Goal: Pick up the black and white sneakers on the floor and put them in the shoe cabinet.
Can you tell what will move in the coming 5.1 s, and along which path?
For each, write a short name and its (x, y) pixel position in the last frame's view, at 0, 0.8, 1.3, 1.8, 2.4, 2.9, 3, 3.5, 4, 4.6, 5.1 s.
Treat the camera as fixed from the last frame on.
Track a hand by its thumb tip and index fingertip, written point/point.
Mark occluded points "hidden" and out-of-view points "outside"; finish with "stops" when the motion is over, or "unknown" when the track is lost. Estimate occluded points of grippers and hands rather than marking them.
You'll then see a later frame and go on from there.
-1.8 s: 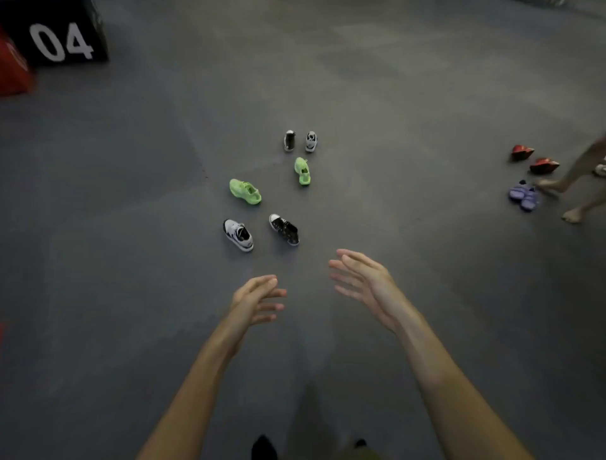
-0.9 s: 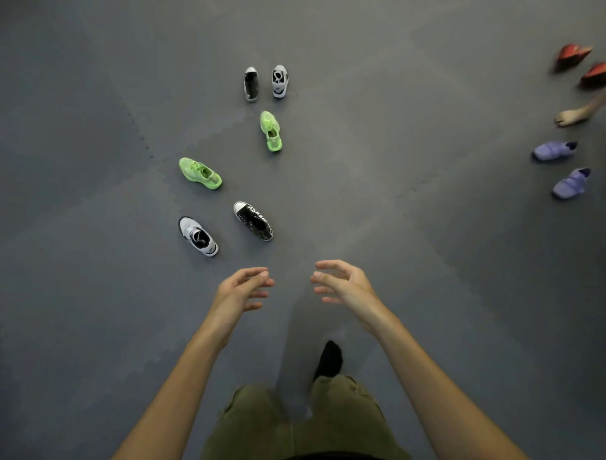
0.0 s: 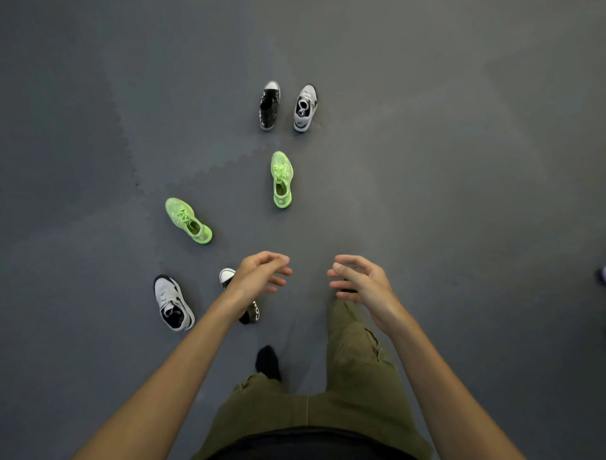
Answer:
white and black sneaker: (305, 108) (305, 108) (305, 108) (304, 114) (305, 130) (311, 141) (312, 152) (301, 182) (266, 256) (211, 302) (194, 288)
left hand: (285, 257)/(288, 262) (310, 87)/(312, 94) (300, 110)/(301, 113) (295, 121)/(296, 122) (304, 134)/(305, 139) (304, 143)/(306, 145) (304, 148)/(306, 150) (295, 186)/(297, 187) (259, 265)/(259, 265) (201, 319)/(200, 318) (173, 312)/(170, 310)
right hand: (336, 266)/(335, 263) (322, 97)/(323, 101) (307, 119)/(308, 118) (301, 122)/(300, 115) (307, 148)/(309, 144) (307, 148)/(312, 146) (307, 153)/(311, 151) (305, 191)/(308, 186) (265, 268)/(270, 263) (203, 322)/(209, 317) (186, 309)/(189, 303)

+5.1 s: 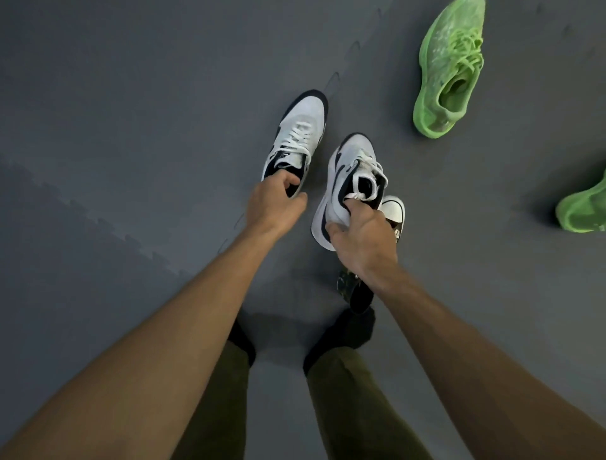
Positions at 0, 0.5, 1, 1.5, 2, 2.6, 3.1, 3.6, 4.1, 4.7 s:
white and black sneaker: (352, 185) (328, 167) (327, 171) (316, 181) (203, 197) outside outside outside outside outside
white and black sneaker: (296, 144) (295, 141) (292, 146) (286, 164) (183, 215) outside outside outside outside outside
left hand: (305, 193)/(299, 179) (304, 189)/(291, 177) (285, 199)/(293, 199) (292, 202)/(299, 198) (177, 250)/(148, 236) outside outside outside outside outside
right hand: (332, 220)/(341, 212) (302, 216)/(304, 216) (296, 207)/(303, 205) (292, 202)/(304, 214) (202, 239)/(221, 247) outside outside outside outside outside

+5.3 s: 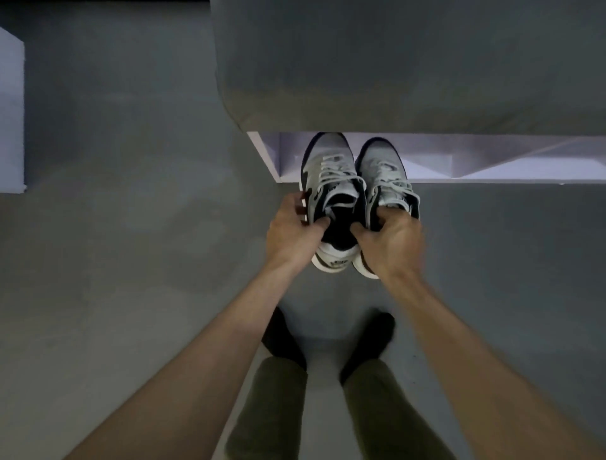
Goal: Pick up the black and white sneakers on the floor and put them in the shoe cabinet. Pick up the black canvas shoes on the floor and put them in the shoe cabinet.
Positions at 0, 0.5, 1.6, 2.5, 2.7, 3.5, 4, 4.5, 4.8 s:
white and black sneaker: (386, 195) (359, 147) (340, 150) (340, 150) (340, 150) hidden hidden hidden hidden
white and black sneaker: (333, 197) (317, 149) (304, 152) (304, 152) (304, 152) hidden hidden hidden hidden
left hand: (328, 220)/(310, 198) (310, 164)/(299, 150) (302, 197)/(295, 178) unknown
right hand: (355, 224)/(369, 234) (332, 161)/(342, 163) (315, 178)/(330, 171) unknown

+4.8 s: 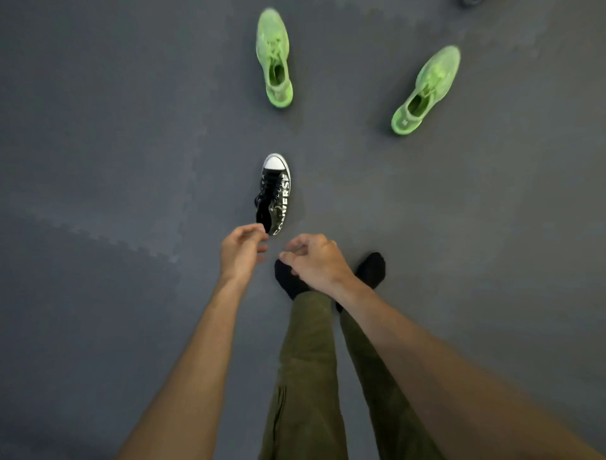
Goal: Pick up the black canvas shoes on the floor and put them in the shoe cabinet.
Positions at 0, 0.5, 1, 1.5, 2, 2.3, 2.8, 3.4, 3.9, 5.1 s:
black canvas shoe: (274, 194) (274, 188) (279, 187) (346, 197) (482, 65) outside outside outside outside outside
left hand: (261, 233)/(263, 230) (250, 211)/(252, 215) (268, 210)/(268, 214) (360, 157)/(357, 164) outside outside outside outside outside outside
right hand: (279, 254)/(285, 252) (253, 227)/(259, 224) (270, 213)/(273, 218) (363, 166)/(355, 177) outside/(535, 15) outside outside outside outside outside

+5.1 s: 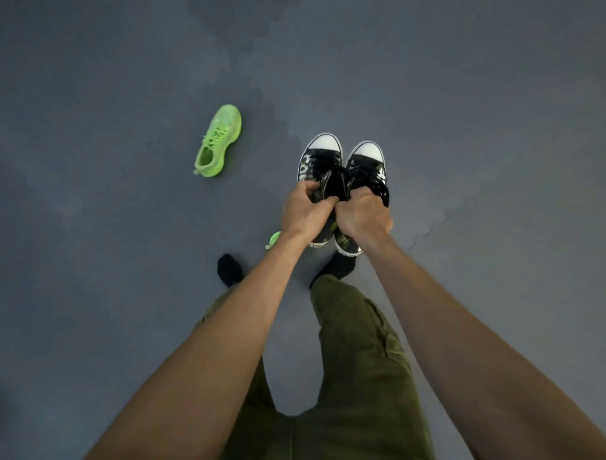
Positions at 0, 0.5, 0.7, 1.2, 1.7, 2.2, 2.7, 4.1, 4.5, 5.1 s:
black canvas shoe: (364, 190) (60, 292) outside outside outside outside outside outside outside outside
black canvas shoe: (320, 182) (43, 321) outside outside outside outside outside outside stops
left hand: (329, 198)/(316, 188) (22, 341)/(31, 328) outside outside outside outside outside outside outside outside
right hand: (333, 199)/(345, 199) (37, 330)/(65, 307) outside outside outside outside outside outside outside outside

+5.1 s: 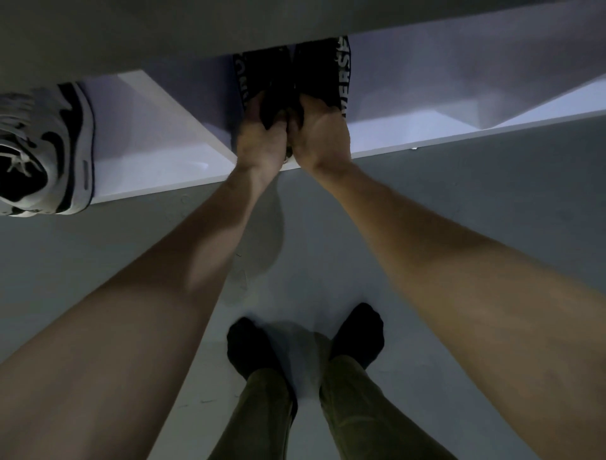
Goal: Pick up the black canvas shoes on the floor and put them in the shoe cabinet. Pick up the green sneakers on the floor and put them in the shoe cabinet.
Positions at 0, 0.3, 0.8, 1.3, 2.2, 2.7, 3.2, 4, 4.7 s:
black canvas shoe: (322, 85) (334, 112) (334, 112) (334, 112) hidden hidden hidden hidden hidden
black canvas shoe: (265, 93) (278, 116) (278, 116) (278, 116) hidden hidden hidden hidden hidden
left hand: (282, 116)/(274, 97) (282, 194)/(273, 185) outside/(459, 447) unknown
right hand: (294, 116)/(296, 116) (320, 200)/(326, 172) outside/(506, 411) unknown

